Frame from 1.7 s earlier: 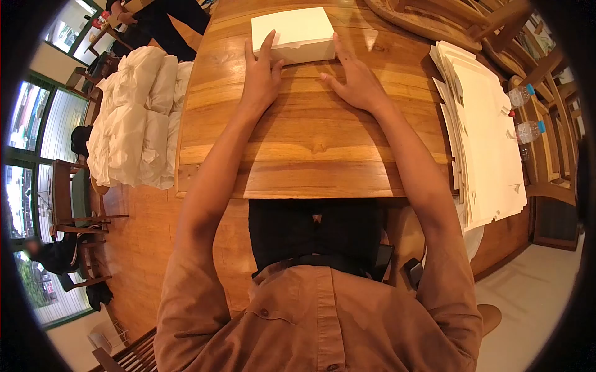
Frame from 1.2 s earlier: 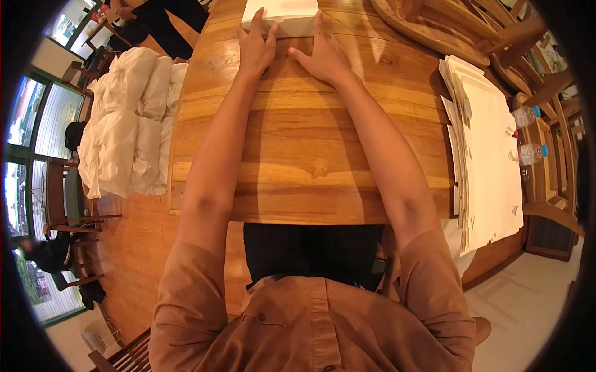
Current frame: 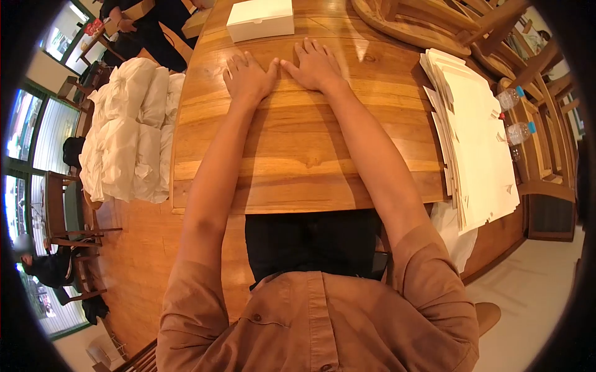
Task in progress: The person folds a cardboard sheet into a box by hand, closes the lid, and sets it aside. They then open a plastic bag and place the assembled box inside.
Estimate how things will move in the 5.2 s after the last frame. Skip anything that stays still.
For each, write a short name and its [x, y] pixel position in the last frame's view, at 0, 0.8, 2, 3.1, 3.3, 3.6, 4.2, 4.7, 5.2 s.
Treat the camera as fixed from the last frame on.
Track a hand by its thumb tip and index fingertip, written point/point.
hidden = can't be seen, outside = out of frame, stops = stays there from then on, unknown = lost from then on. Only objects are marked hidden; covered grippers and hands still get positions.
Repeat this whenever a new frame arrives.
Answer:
white foldable cardboard box sheet: [479, 139] [479, 139] [479, 139] [478, 134] [479, 129] [479, 128] [459, 88] [324, 133] [324, 129]
left hand: [276, 56]/[241, 50] [286, 79]/[264, 63] unknown
right hand: [284, 58]/[300, 39] [380, 120]/[385, 117] [458, 133]/[455, 110] [451, 113]/[452, 117] [456, 111]/[457, 116] [463, 108]/[463, 110] [466, 102]/[466, 90] [310, 204]/[292, 194] [323, 201]/[304, 190]

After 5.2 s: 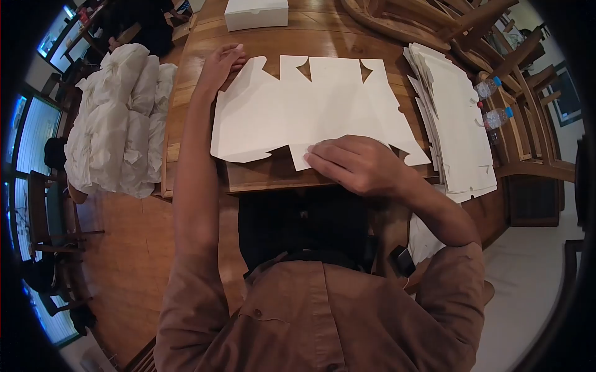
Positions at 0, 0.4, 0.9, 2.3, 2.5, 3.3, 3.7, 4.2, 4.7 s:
white foldable cardboard box sheet: [317, 112] [309, 119] [306, 120] [309, 121] [309, 122] [298, 123] [297, 122] [301, 118] [305, 117]
left hand: [241, 43]/[239, 43] [294, 56]/[282, 33] [303, 71]/[291, 50] [312, 66]/[305, 58] [310, 66]/[304, 57] [312, 69]/[310, 59] [290, 41]/[281, 29] [280, 55]/[279, 50] [313, 58]/[310, 57]
right hand: [328, 167]/[311, 155] [311, 180]/[299, 170] [390, 35]/[395, 34] [361, 56]/[349, 57] [359, 51]/[349, 53] [341, 58]/[334, 64] [332, 57]/[327, 66] stops

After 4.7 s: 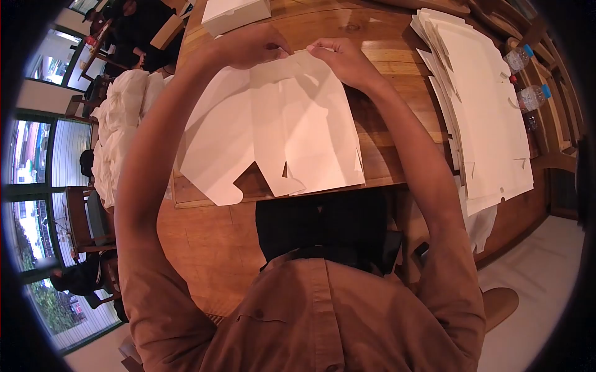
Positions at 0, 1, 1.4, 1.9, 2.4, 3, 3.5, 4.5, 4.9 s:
white foldable cardboard box sheet: [281, 126] [282, 123] [278, 118] [270, 119] [272, 98] [273, 96] [270, 102] [274, 103] [277, 103]
left hand: [286, 53]/[287, 51] [307, 56]/[311, 18] [329, 214]/[341, 175] [316, 161]/[317, 153] [314, 144]/[312, 145] [295, 144]/[294, 142] [253, 149]/[256, 142] [276, 142]/[265, 144] [279, 151]/[274, 151]
right hand: [309, 45]/[307, 57] [311, 45]/[309, 54] [330, 23]/[329, 21] [382, 167]/[369, 153] [353, 135]/[364, 133] [332, 139]/[328, 131] stops

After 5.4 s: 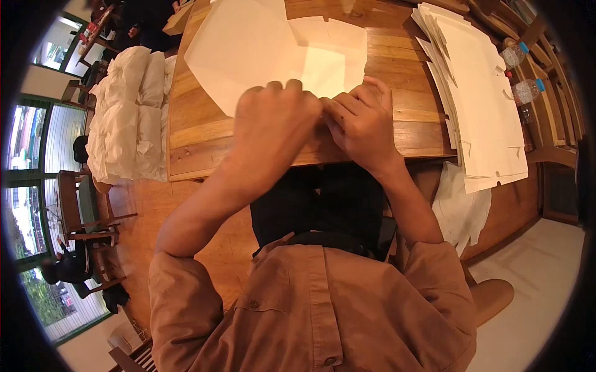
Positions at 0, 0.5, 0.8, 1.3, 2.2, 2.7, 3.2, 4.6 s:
white foldable cardboard box sheet: [289, 60] [289, 63] [295, 60] [299, 55] [299, 60] [301, 64] [314, 54] [313, 76]
left hand: [293, 105]/[290, 107] [279, 107]/[284, 96] [292, 122]/[298, 90] [214, 108]/[195, 94] [242, 72]/[244, 78] [246, 70]/[251, 83] [252, 65]/[251, 67] [297, 111]/[304, 86]
right hand: [326, 106]/[325, 99] [317, 109]/[316, 103] [316, 108]/[316, 101] [342, 14]/[342, 6] [342, 40]/[354, 46] [341, 49]/[352, 46] [376, 24]/[389, 6] [371, 91]/[358, 68]

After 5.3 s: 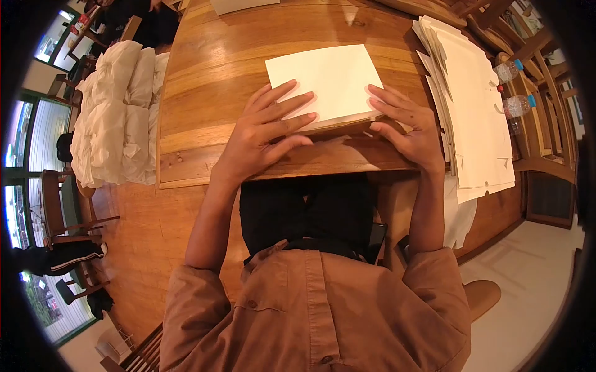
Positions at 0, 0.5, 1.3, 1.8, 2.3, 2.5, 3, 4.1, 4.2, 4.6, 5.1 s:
white foldable cardboard box sheet: [326, 88] [331, 80] outside outside stops
white plastic bag: [459, 218] [459, 218] [459, 218] [459, 218] [459, 218] [459, 218] [448, 215] [485, 219] [493, 223] [528, 233] [391, 42]
left hand: [304, 133]/[316, 114] [302, 113]/[315, 96] [299, 37]/[279, 10] [302, 39]/[282, 21] [301, 38]/[283, 20] [305, 39]/[289, 28] [301, 41]/[286, 23] [299, 41]/[285, 24] [299, 40]/[286, 24] [300, 42]/[288, 26] [302, 39]/[301, 28]
right hand: [376, 119]/[371, 98] [366, 112]/[366, 90] [325, 3]/outside outside [324, 54]/[326, 31] [389, 139]/[385, 111] [457, 232]/[458, 245] [486, 242]/[487, 239] [492, 246]/[491, 243] [533, 268]/[535, 254] [375, 71]/[382, 69]

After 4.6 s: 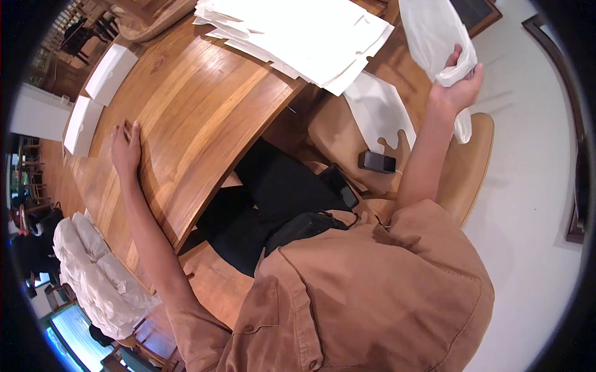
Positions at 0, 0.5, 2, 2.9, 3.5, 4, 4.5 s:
white plastic bag: [438, 42] [128, 88] [116, 125] [130, 132] [124, 113] [135, 114] [131, 103]
left hand: [135, 121]/[123, 118] [129, 122]/[125, 114] [144, 114]/[136, 106] [136, 95]/[130, 85] [147, 114]/[138, 108] [143, 110]/[131, 105] [130, 114]/[125, 104]
right hand: [480, 63]/[469, 50] [146, 108]/[146, 102] [102, 109]/[100, 94] [73, 119]/[68, 109] [145, 90]/[148, 89] [133, 107]/[129, 100] [137, 100]/[135, 92]

